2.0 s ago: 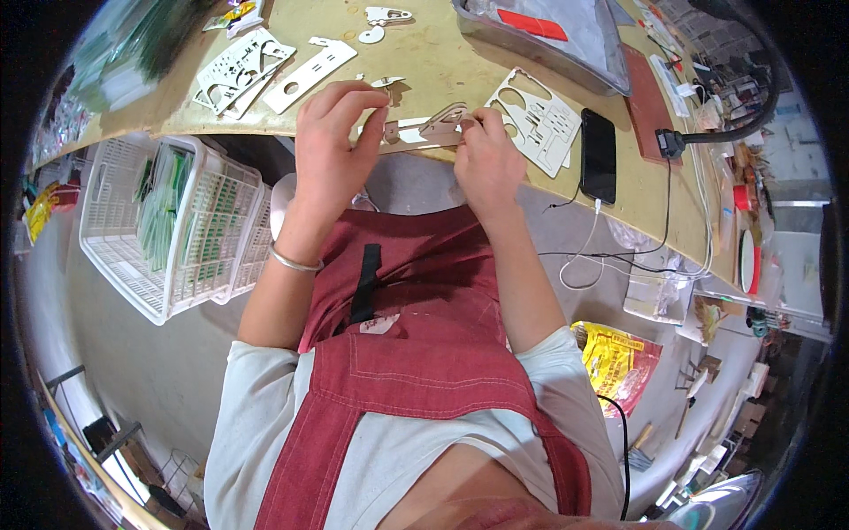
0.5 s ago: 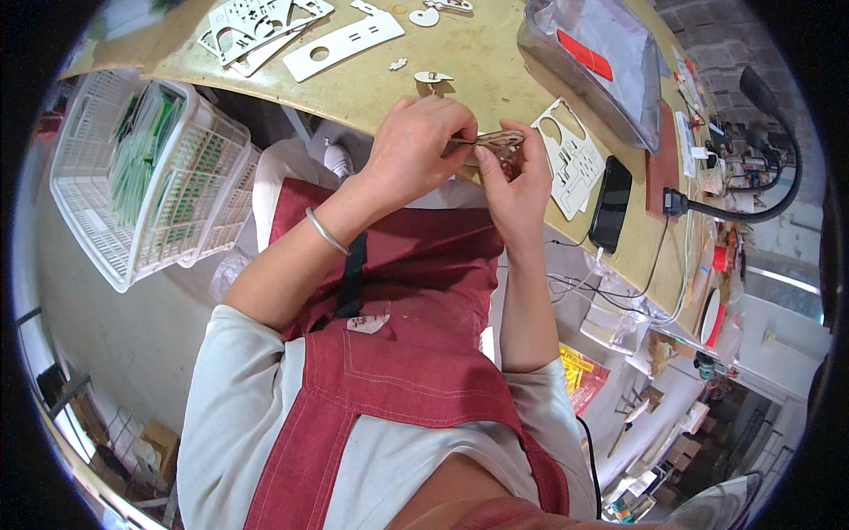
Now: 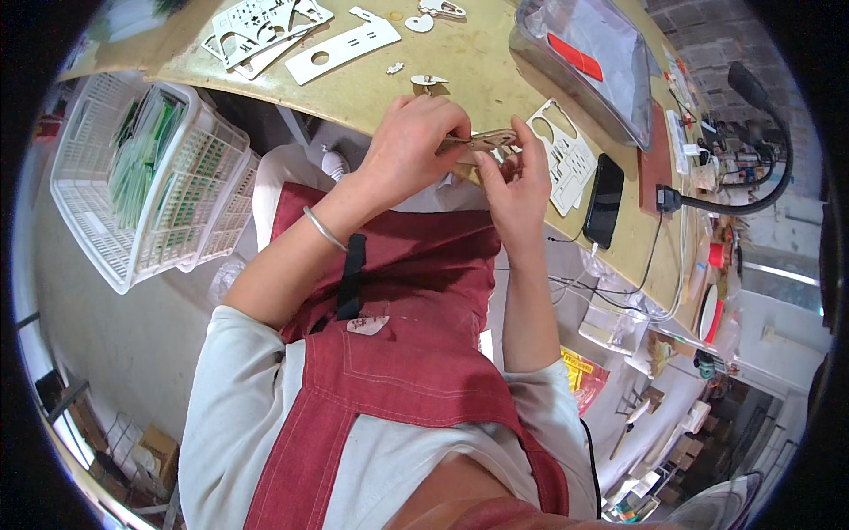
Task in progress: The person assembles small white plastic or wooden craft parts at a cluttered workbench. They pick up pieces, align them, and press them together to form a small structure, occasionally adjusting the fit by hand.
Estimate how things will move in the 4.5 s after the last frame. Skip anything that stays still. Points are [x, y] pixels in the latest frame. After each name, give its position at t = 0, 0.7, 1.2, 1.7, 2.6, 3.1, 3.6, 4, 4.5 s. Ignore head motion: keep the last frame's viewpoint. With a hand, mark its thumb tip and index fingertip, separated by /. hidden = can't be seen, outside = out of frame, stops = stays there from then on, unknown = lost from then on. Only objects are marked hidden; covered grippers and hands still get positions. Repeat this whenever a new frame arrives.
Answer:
wooden model base with upright cut-out panel: [483, 144] [453, 132] [456, 130] [473, 127] [485, 126] [487, 127] [472, 127] [471, 126] [467, 133]
left hand: [460, 149]/[459, 133] [406, 141]/[406, 132] [412, 123]/[420, 101] [451, 146]/[465, 107] [444, 148]/[471, 114] [445, 145]/[471, 120] [448, 140]/[446, 124] [451, 141]/[446, 126] [443, 145]/[448, 121]
right hand: [480, 157]/[508, 126] [475, 152]/[514, 113] [477, 157]/[511, 119] [462, 158]/[505, 128] [468, 155]/[499, 132] [467, 156]/[497, 131] [478, 138]/[507, 129] stops

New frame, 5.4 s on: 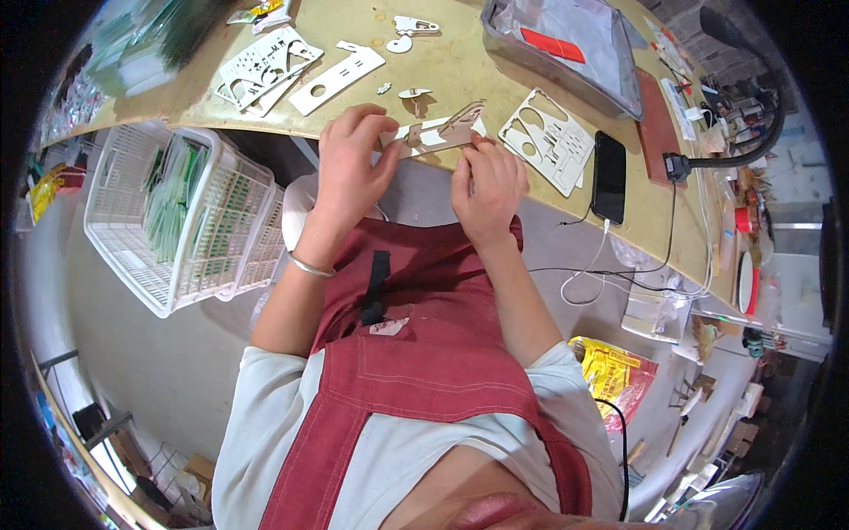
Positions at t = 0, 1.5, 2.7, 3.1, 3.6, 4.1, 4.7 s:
wooden model base with upright cut-out panel: [436, 134] [430, 134] [462, 126] stops
teardrop-shaped wooden cam: [414, 93] [414, 80] [472, 134] [495, 116] [473, 149] [480, 150] [476, 130]
small wooden axle pin: [415, 105] [416, 92] [478, 144] [495, 132] [484, 153] [485, 156] [483, 135]
small forked wooden clip: hidden hidden hidden hidden [472, 143] [461, 132] [449, 123]
left hand: [393, 138]/[392, 125] [410, 95]/[415, 74] [454, 158]/[450, 118] [441, 134]/[447, 105] [465, 149]/[473, 134] [448, 126]/[454, 118] [438, 120]/[448, 115]
right hand: [463, 159]/[468, 149] [455, 164]/[463, 150] [485, 159]/[484, 162] [499, 143]/[500, 147] [489, 166]/[492, 158] [485, 167]/[484, 158] [480, 146]/[482, 142]

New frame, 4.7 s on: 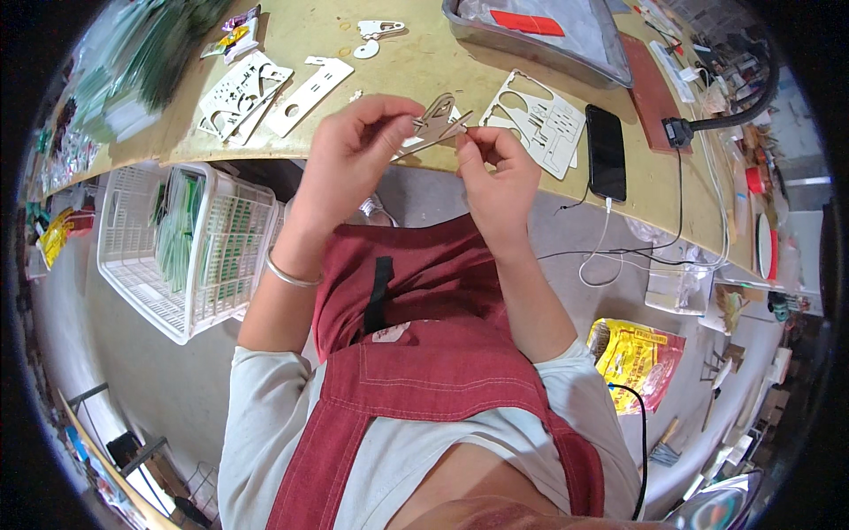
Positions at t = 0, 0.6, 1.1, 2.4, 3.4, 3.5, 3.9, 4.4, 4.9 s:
teardrop-shaped wooden cam: [455, 125] [449, 127] [458, 129] [463, 137] [444, 140] [445, 140] [447, 144] [428, 117] [434, 91]
small wooden axle pin: [463, 129] [451, 136] [458, 138] [468, 146] [446, 151] [448, 151] [449, 153] [467, 137] [456, 125]
small forked wooden clip: [419, 123] hidden hidden [405, 142] hidden hidden hidden hidden hidden
left hand: [407, 122]/[417, 115] [427, 140]/[423, 130] [435, 144]/[429, 137] [394, 127]/[408, 137] [435, 156]/[421, 152] [439, 156]/[424, 153] [439, 158]/[420, 157] [413, 123]/[402, 120] [419, 96]/[410, 100]
right hand: [459, 140]/[462, 136] [448, 146]/[455, 148] [454, 149]/[464, 155] [462, 156]/[473, 157] [443, 164]/[451, 162] [443, 165]/[450, 164] [446, 166]/[453, 168] [468, 149]/[474, 153] [457, 138]/[463, 137]

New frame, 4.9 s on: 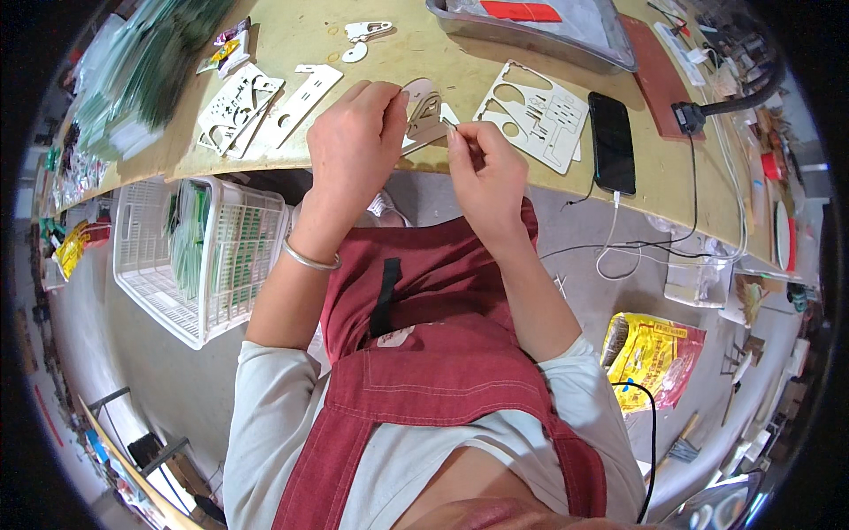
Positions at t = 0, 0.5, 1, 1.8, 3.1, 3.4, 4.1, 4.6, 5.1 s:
small wooden axle pin: [448, 123] [454, 106] [446, 102] [445, 103] [435, 106] stops
left hand: [403, 97]/[396, 102] [408, 96]/[401, 98] [403, 94]/[395, 97] [409, 96]/[401, 98] [414, 99]/[401, 105] [411, 102]/[399, 102] [419, 104]/[401, 110] stops
right hand: [450, 137]/[456, 135] [457, 117]/[462, 118] [450, 113]/[454, 112] [450, 115]/[454, 113] [438, 118]/[444, 117] [437, 119]/[442, 116] [437, 118]/[444, 121] [442, 124]/[443, 118] [441, 120]/[442, 113]

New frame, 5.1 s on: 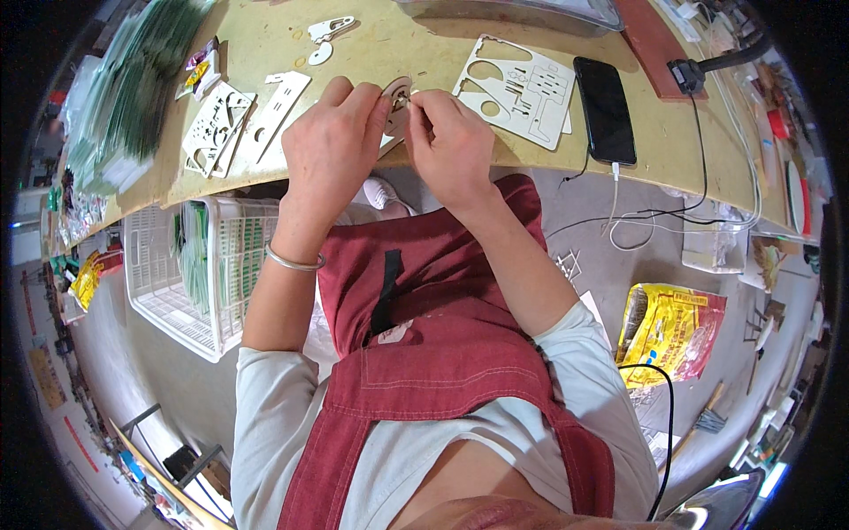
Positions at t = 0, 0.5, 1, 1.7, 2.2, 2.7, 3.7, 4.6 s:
wooden model base with upright cut-out panel: [394, 126] [394, 126] [394, 126] [394, 127] [397, 119] [383, 135] [380, 149] [385, 143]
teardrop-shaped wooden cam: [397, 87] [398, 85] [401, 86] [401, 87] [401, 90] [412, 96] [428, 97] [414, 92]
left hand: [386, 101]/[373, 101] [384, 97]/[387, 82] [386, 96]/[392, 82] [386, 99]/[392, 85] [388, 105]/[378, 97] [377, 99]/[378, 89] [404, 100]/[411, 83] [401, 101]/[407, 89]
right hand: [413, 110]/[414, 103] [411, 106]/[416, 105] [412, 110]/[416, 104] [410, 111]/[415, 108] [414, 106]/[420, 101] [428, 112]/[429, 102] [439, 102]/[437, 96] [426, 100]/[425, 93]

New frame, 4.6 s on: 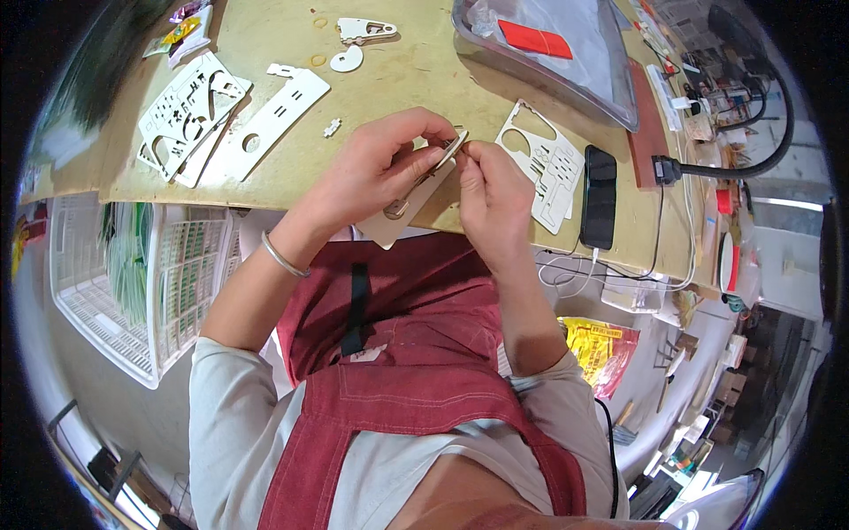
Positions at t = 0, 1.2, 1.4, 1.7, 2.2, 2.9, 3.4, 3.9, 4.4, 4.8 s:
small forked wooden clip: hidden hidden [338, 193] [355, 224] [391, 286] [404, 159] [434, 136] [450, 138] [453, 141] [455, 144]
left hand: [436, 154]/[444, 141] [301, 103]/[342, 105] [285, 128]/[326, 126] [264, 203]/[320, 197] [353, 249]/[405, 220] [397, 156]/[391, 155] [430, 113]/[418, 133] [451, 115]/[434, 137] stops
right hand: [461, 160]/[464, 154] [476, 165]/[485, 149] [417, 237]/[422, 222] [337, 283]/[348, 272] [398, 287]/[401, 275] [463, 217]/[477, 199] [467, 180]/[477, 162] [471, 172]/[476, 163] stops

